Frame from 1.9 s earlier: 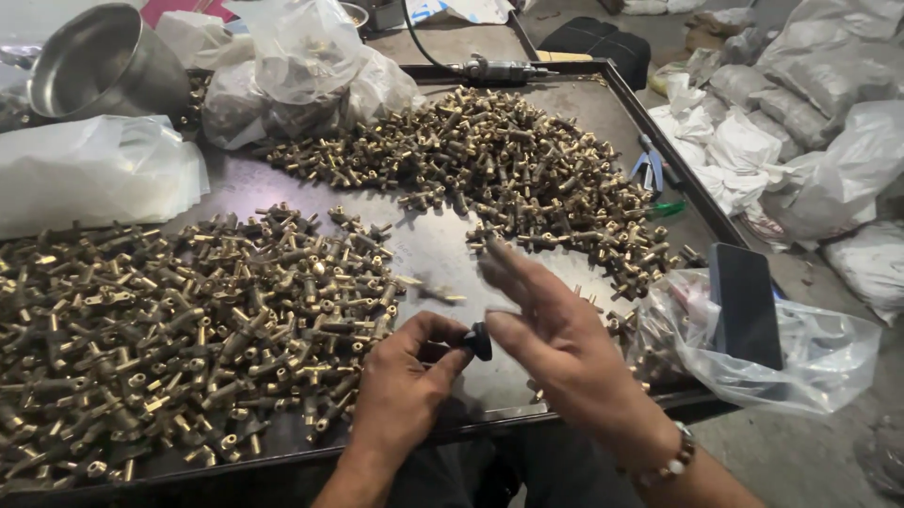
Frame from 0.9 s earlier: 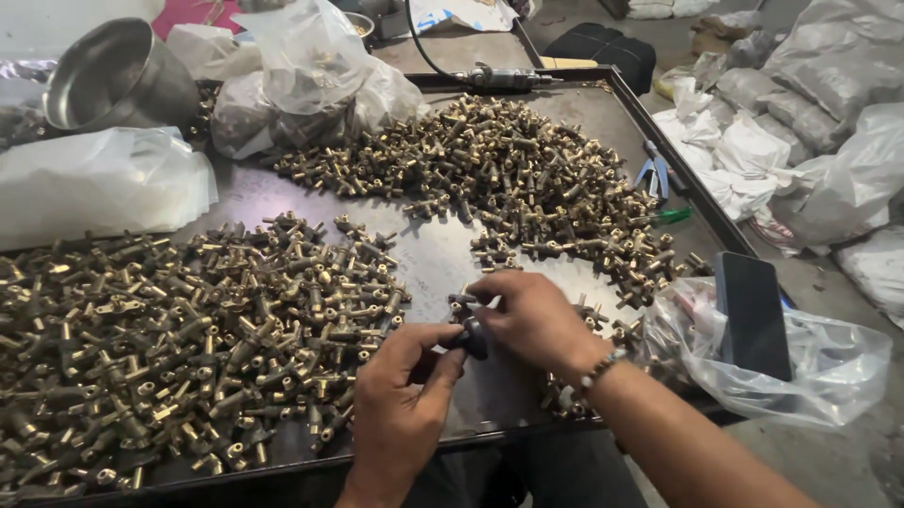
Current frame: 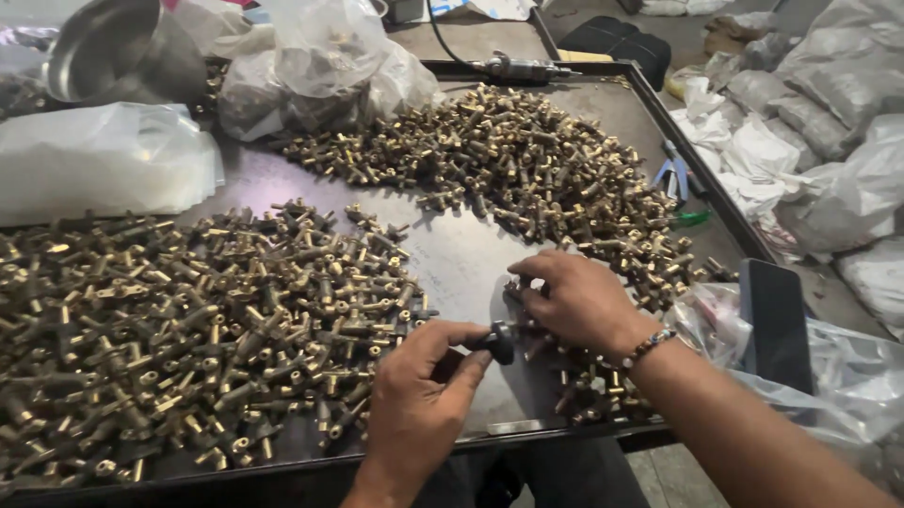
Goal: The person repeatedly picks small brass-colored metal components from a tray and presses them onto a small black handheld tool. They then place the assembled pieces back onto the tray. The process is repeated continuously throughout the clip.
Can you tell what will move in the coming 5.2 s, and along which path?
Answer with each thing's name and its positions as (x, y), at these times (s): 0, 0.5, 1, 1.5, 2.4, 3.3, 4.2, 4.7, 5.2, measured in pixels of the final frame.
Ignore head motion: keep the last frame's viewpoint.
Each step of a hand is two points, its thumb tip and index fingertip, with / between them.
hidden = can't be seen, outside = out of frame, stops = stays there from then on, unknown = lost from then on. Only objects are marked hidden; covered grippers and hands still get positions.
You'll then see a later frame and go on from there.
small black round tool: (499, 343) (494, 338) (493, 344) (501, 352) (513, 367) (514, 381) (521, 357) (507, 356) (504, 347)
brass fitting: (517, 289) (551, 279) (527, 340) (527, 350) (537, 369) (543, 376) (574, 296) hidden hidden
left hand: (484, 356)/(484, 337) (481, 352)/(478, 329) (478, 355)/(477, 338) (485, 362)/(484, 348) (499, 377)/(501, 357) (495, 373)/(503, 367) (505, 370)/(504, 353) (494, 367)/(486, 354) (491, 361)/(488, 345)
right hand: (518, 293)/(513, 275) (549, 292)/(547, 283) (543, 348)/(536, 336) (536, 361)/(534, 346) (541, 379)/(540, 367) (549, 399)/(543, 379) (605, 306)/(587, 294) (545, 331)/(535, 310) (546, 298)/(547, 286)

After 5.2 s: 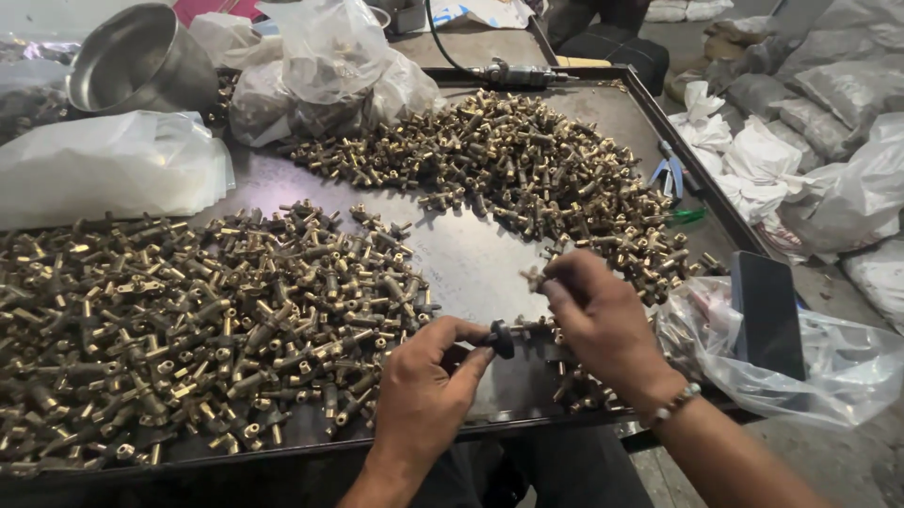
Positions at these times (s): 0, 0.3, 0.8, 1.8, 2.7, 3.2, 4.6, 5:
small black round tool: (500, 339) (500, 338) (504, 344) (494, 353) (512, 355) (469, 321) (491, 336) (497, 338)
brass fitting: (538, 281) (535, 324) (526, 339) (517, 349) (456, 269) hidden hidden hidden
left hand: (487, 352)/(484, 336) (488, 350)/(485, 336) (489, 355)/(489, 340) (476, 345)/(483, 342) (495, 366)/(496, 345) (462, 334)/(452, 323) (481, 349)/(476, 336) (485, 350)/(482, 335)
right hand: (541, 294)/(542, 282) (552, 329)/(545, 316) (542, 333)/(535, 357) (516, 359)/(509, 354) (522, 299)/(500, 262) (505, 346)/(503, 322) (538, 335)/(535, 330) (536, 340)/(527, 328)

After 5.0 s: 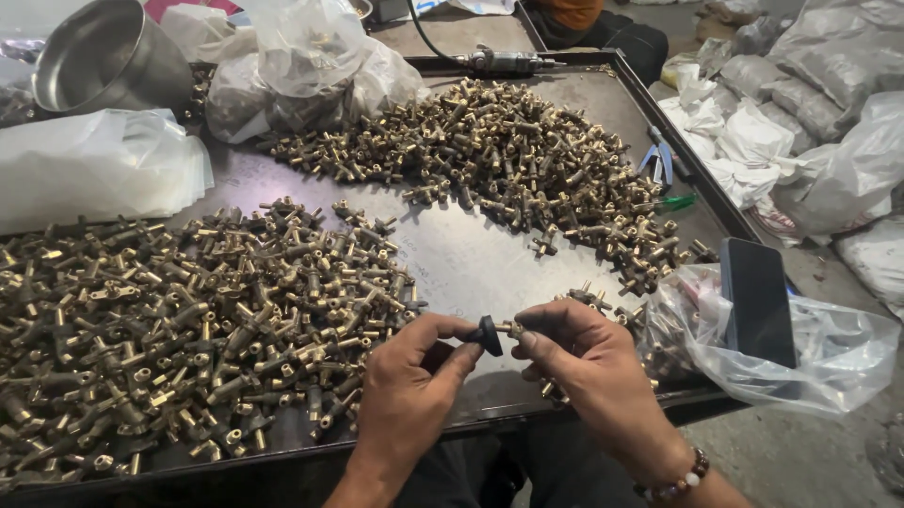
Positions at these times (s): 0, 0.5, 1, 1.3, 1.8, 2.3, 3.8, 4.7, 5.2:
small black round tool: (487, 336) (489, 337) (491, 337) (489, 344) (481, 355) (496, 346) (499, 351) (496, 340) (493, 347)
brass fitting: (517, 330) (518, 331) (517, 336) (515, 341) (506, 349) (517, 348) hidden hidden hidden
brass fitting: hidden hidden hidden hidden hidden hidden (542, 304) (522, 343) (516, 345)
left hand: (476, 349)/(473, 333) (476, 347)/(475, 334) (475, 347)/(474, 335) (476, 347)/(477, 337) (463, 345)/(471, 328) (480, 357)/(485, 347) (488, 364)/(482, 349) (484, 351)/(483, 337) (479, 350)/(482, 327)
right hand: (529, 336)/(519, 324) (531, 338)/(523, 326) (529, 348)/(523, 335) (525, 354)/(520, 340) (519, 364)/(510, 353) (528, 349)/(518, 345) (553, 319)/(537, 288) (532, 357)/(525, 349) (530, 357)/(518, 338)

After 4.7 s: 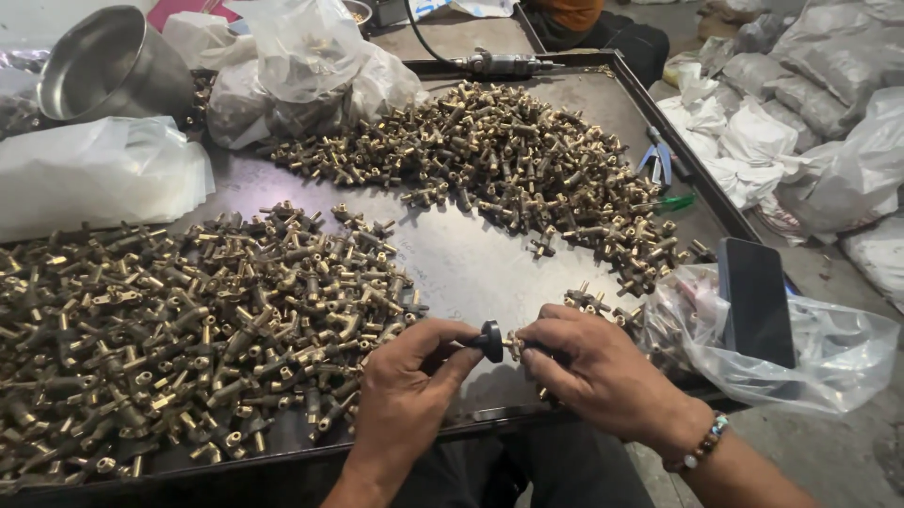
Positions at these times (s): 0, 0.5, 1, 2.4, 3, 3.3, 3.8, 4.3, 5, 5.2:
brass fitting: hidden hidden hidden (530, 316) (521, 340) (522, 340) (521, 342) (525, 339) (518, 347) (518, 351)
right hand: (527, 358)/(520, 350) (525, 359)/(512, 339) (520, 350)/(518, 352) (521, 328)/(537, 324) (537, 342)/(524, 335) (539, 341)/(526, 334) (537, 345)/(527, 338) (540, 339)/(530, 333) (531, 354)/(523, 345) (530, 356)/(521, 343)

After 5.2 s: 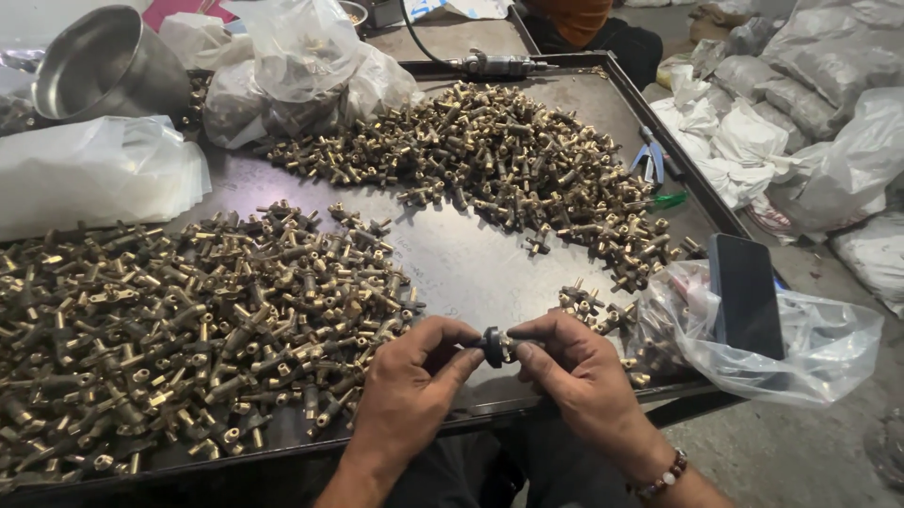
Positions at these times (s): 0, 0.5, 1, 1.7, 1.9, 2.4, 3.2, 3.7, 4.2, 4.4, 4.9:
small black round tool: (492, 347) (484, 358) (493, 349) (501, 351) (496, 354) (501, 369) (484, 336) (485, 350) (494, 368) (470, 370) (348, 352)
brass fitting: (513, 347) (507, 357) (515, 348) (445, 249) hidden hidden hidden hidden hidden hidden hidden
brass fitting: hidden hidden hidden hidden hidden (532, 363) (514, 332) (509, 346) (514, 364) (492, 366) hidden
left hand: (477, 354)/(472, 344) (468, 347)/(474, 338) (476, 361)/(475, 342) (483, 365)/(488, 349) (478, 357)/(484, 338) (492, 369)/(501, 356) (470, 345)/(467, 331) (464, 347)/(472, 343) (471, 388)/(480, 368) (450, 390)/(453, 371) (337, 377)/(325, 355)
right hand: (525, 352)/(516, 340) (513, 371)/(510, 350) (523, 351)/(513, 349) (502, 282)/(490, 237) (523, 277)/(515, 228) (549, 361)/(534, 349) (533, 331)/(516, 335) (519, 355)/(507, 342) (521, 350)/(513, 382) (505, 349)/(499, 378) (527, 321)/(512, 294)

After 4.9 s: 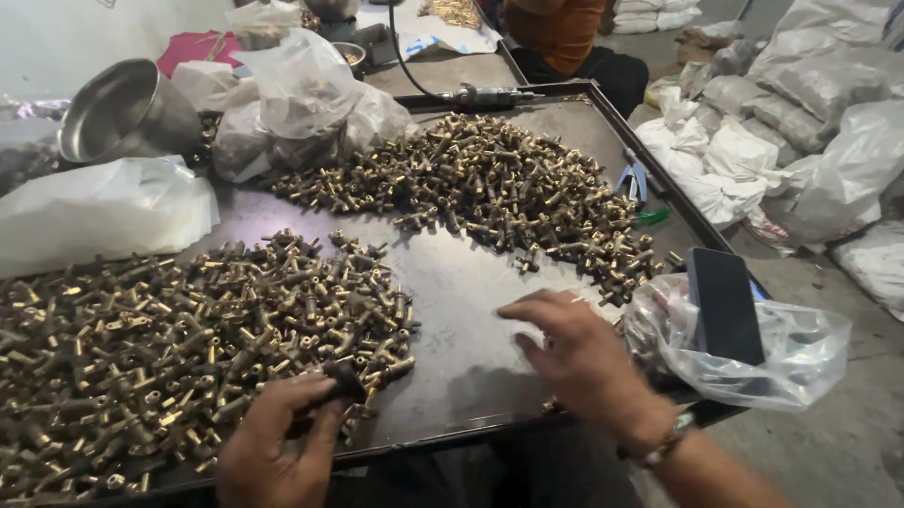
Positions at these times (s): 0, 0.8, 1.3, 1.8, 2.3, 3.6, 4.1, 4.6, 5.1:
small black round tool: (345, 380) (482, 370) (486, 386) (481, 382) (500, 378) (489, 365) (481, 354) (483, 353) (466, 353)
brass fitting: hidden hidden hidden hidden hidden (552, 305) (514, 325) (508, 344) (487, 349)
left hand: (335, 405)/(323, 384) (469, 382)/(468, 367) (470, 388)/(475, 376) (466, 381)/(472, 374) (479, 396)/(483, 376) (478, 379)/(468, 367) (469, 371)/(465, 357) (470, 368)/(469, 352) (449, 356)/(453, 345)
right hand: (517, 341)/(501, 315) (525, 383)/(513, 374) (516, 397)/(508, 382) (514, 387)/(507, 372) (533, 362)/(524, 371) (564, 310)/(556, 293) (528, 324)/(523, 312) (512, 345)/(502, 336) (497, 361)/(491, 344)

